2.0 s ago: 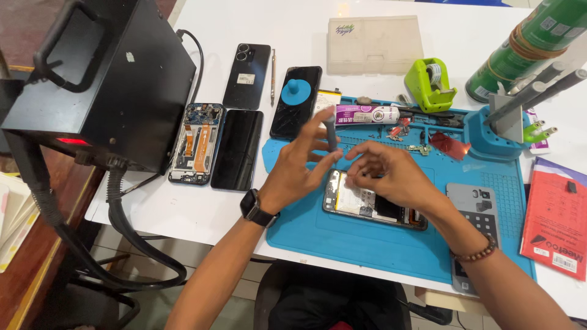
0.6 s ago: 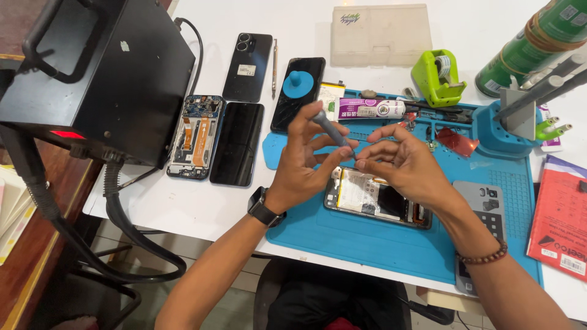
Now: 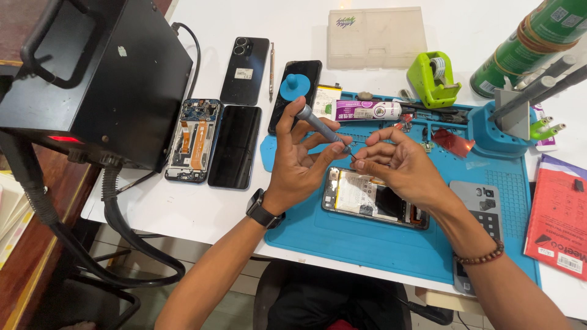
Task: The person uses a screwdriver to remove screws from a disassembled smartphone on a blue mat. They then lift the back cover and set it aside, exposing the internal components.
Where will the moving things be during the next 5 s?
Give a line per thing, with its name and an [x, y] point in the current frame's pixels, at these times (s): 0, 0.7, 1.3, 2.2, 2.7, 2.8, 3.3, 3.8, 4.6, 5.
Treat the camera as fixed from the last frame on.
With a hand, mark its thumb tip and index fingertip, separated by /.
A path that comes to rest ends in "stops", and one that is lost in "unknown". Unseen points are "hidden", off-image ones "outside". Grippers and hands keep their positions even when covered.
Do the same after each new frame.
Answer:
gray precision screwdriver: [326, 131] [328, 134] [326, 150] [331, 160] [327, 164] [329, 164] [331, 163] [326, 162] [447, 208] [448, 206]
left hand: [340, 150]/[306, 99] [341, 154]/[309, 100] [328, 171]/[326, 119] [332, 179]/[340, 133] [325, 187]/[331, 141] [330, 181]/[336, 136] [333, 183]/[337, 135] [329, 182]/[327, 134] [465, 226]/[432, 175] [465, 227]/[433, 171]
right hand: [361, 165]/[367, 146] [361, 165]/[365, 147] [348, 184]/[343, 162] [369, 155]/[365, 148] [359, 148]/[355, 140] [359, 150]/[357, 143] [357, 149]/[363, 148] [373, 143]/[384, 136] [470, 89]/[480, 78] [441, 140]/[450, 122]

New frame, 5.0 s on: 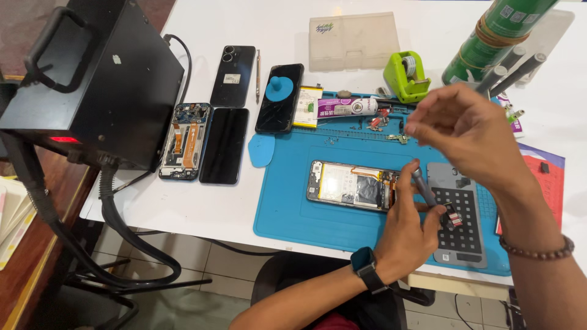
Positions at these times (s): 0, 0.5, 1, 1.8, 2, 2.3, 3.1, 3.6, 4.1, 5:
gray precision screwdriver: [426, 192] [290, 148] [294, 148] [304, 158] [305, 159] [312, 164] [310, 171] [311, 169] [311, 169] [290, 147]
gray phone back cover: [455, 215] [455, 215] [455, 215] [455, 215] [455, 215] [455, 215] [461, 217] [478, 235] [480, 224] [480, 224]
SIM tray with red and white card: [453, 215] [453, 215] [453, 215] [453, 215] [453, 215] [453, 215] [458, 219] [468, 222] [478, 225] [478, 225]
left hand: [441, 210]/[410, 159] [309, 159]/[263, 117] [311, 164]/[273, 121] [312, 178]/[299, 129] [311, 179]/[302, 131] [316, 185]/[313, 138] [314, 187]/[316, 147] [316, 188]/[313, 145] [315, 187]/[314, 143] [304, 166]/[274, 122]
right hand: [414, 129]/[421, 112] [330, 178]/[335, 160] [326, 179]/[332, 162] [328, 184]/[325, 169] [328, 184]/[325, 168] [335, 173]/[336, 156] [359, 161]/[362, 150] [430, 173]/[438, 175] [345, 148]/[345, 141] [350, 150]/[354, 148]

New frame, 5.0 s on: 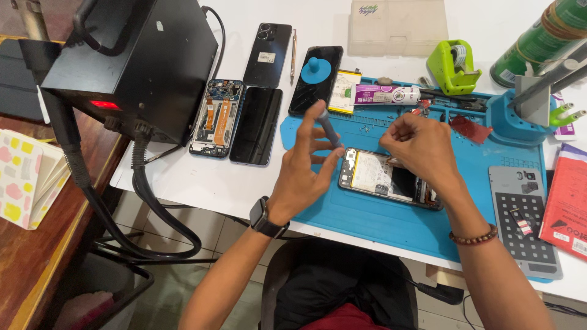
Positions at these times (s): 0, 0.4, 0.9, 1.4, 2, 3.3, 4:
gray precision screwdriver: [329, 130] [331, 121] [337, 110] [333, 111] [329, 109] [331, 116] [332, 115]
left hand: [341, 151]/[317, 102] [345, 141]/[309, 88] [352, 129]/[313, 78] [346, 127]/[308, 80] [343, 125]/[302, 78] [348, 133]/[304, 80] [347, 132]/[303, 80]
right hand: [386, 138]/[390, 137] [387, 143]/[392, 138] [382, 142]/[386, 125] [388, 136]/[385, 123] [379, 136]/[383, 132] [363, 151]/[367, 135] [364, 155]/[368, 138]

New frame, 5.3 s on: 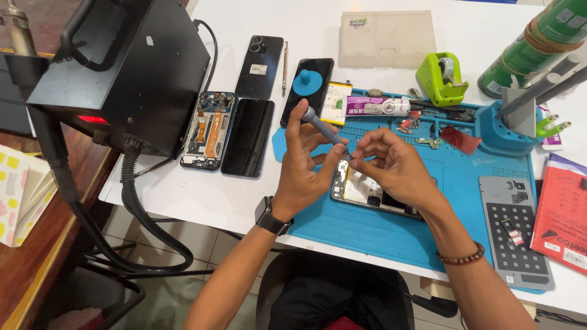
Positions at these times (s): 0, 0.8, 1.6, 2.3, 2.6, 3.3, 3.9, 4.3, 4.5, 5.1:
gray precision screwdriver: [327, 133] [334, 160] [337, 175] [338, 171] [340, 173] [343, 172] [334, 144] [325, 136] [327, 136] [344, 129]
left hand: [341, 150]/[303, 101] [338, 182]/[335, 130] [330, 189]/[343, 153] [342, 193]/[340, 147] [343, 193]/[344, 151] [344, 193]/[346, 150] [344, 166]/[325, 116] [342, 152]/[298, 105] [344, 154]/[302, 106] [352, 150]/[331, 96]
right hand: [354, 166]/[361, 149] [354, 185]/[345, 161] [375, 158]/[381, 136] [364, 209]/[367, 149] [389, 143]/[392, 131] [374, 143]/[384, 142] [363, 173]/[364, 156] [363, 168]/[368, 148] stops

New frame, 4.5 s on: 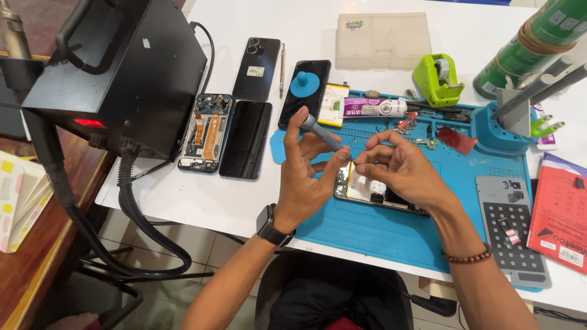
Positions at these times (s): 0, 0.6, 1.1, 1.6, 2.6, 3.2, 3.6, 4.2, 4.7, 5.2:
gray precision screwdriver: [327, 138] [344, 131] [357, 126] [359, 133] [358, 133] [348, 118] [335, 117] [340, 120] [345, 140] [352, 152]
left hand: [344, 156]/[302, 108] [352, 152]/[331, 99] [357, 149]/[358, 97] [361, 159]/[366, 104] [360, 152]/[364, 107] [356, 139]/[343, 88] [347, 133]/[315, 82] [352, 138]/[326, 86] [349, 164]/[342, 109] [351, 170]/[357, 123]
right hand: [363, 169]/[368, 150] [361, 168]/[369, 148] [366, 163]/[367, 142] [368, 158]/[371, 137] [363, 142]/[373, 139] [373, 142]/[381, 133] [366, 155]/[370, 142] [363, 157]/[368, 142] [367, 175]/[358, 157] [366, 177]/[360, 154]

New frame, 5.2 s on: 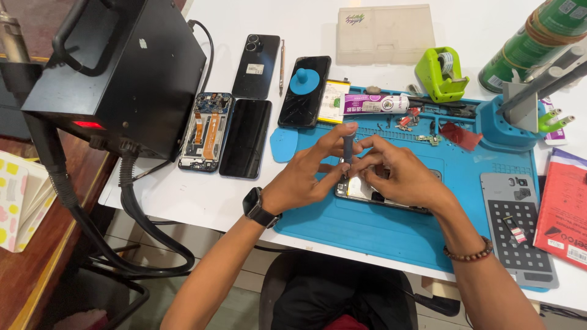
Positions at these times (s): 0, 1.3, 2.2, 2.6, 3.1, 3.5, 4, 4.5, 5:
gray precision screwdriver: [348, 151] [353, 155] [352, 156] [351, 157] [349, 144] [337, 128] [345, 133] [346, 160] [345, 163]
left hand: [347, 170]/[352, 122] [351, 173]/[362, 133] [346, 177]/[358, 128] [345, 176]/[359, 128] [353, 169]/[352, 115] [353, 146]/[316, 94] [355, 154]/[334, 99] [349, 183]/[349, 130] [346, 186]/[348, 135]
right hand: [363, 176]/[358, 153] [376, 140]/[379, 130] [368, 143]/[371, 137] [371, 137]/[381, 135] [371, 158]/[374, 143] [365, 163]/[368, 144] [362, 165]/[367, 146] [355, 190]/[351, 172] [355, 192]/[352, 172]

